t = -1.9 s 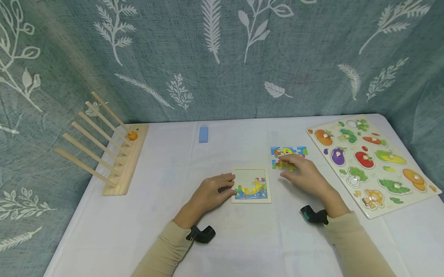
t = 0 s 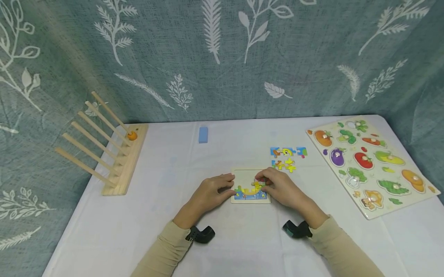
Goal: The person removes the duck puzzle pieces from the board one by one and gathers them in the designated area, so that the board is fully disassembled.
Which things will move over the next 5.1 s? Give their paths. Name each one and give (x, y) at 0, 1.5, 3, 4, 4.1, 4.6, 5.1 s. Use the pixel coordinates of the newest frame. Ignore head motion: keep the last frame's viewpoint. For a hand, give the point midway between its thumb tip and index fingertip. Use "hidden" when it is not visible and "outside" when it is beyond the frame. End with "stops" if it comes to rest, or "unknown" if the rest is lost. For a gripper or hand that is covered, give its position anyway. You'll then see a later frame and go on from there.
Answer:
pink and yellow puzzle piece: (258, 184) (304, 164) stops
right hand: (248, 182) (294, 163) (282, 161) (232, 189) stops

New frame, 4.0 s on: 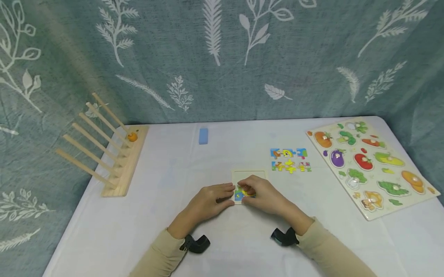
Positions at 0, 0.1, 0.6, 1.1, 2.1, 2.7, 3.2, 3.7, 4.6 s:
blue and green corner puzzle piece: (239, 194) (239, 194) (239, 193) (239, 193) (239, 192) (245, 186) (274, 180) (278, 178) (278, 178)
right hand: (232, 190) (230, 191) (230, 191) (230, 192) (231, 186) (238, 179) (266, 174) stops

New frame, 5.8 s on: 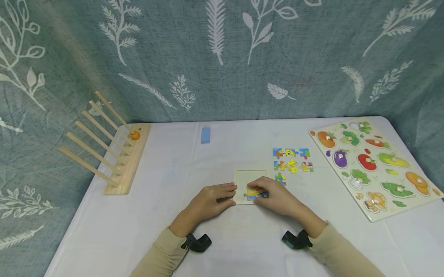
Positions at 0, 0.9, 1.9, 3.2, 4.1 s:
yellow and blue edge puzzle piece: (252, 194) (252, 194) (252, 194) (285, 181) (294, 180)
right hand: (241, 191) (241, 193) (241, 192) (274, 181) (283, 179)

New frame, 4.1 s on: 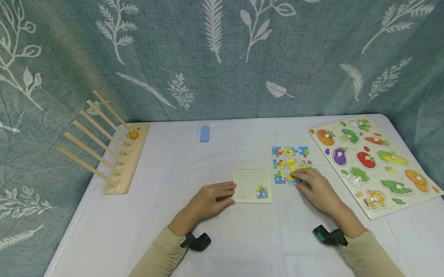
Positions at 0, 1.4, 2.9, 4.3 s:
blue corner puzzle piece: (262, 192) (262, 192) (260, 191) (303, 176)
right hand: (282, 178) (264, 184) (250, 188) (292, 174)

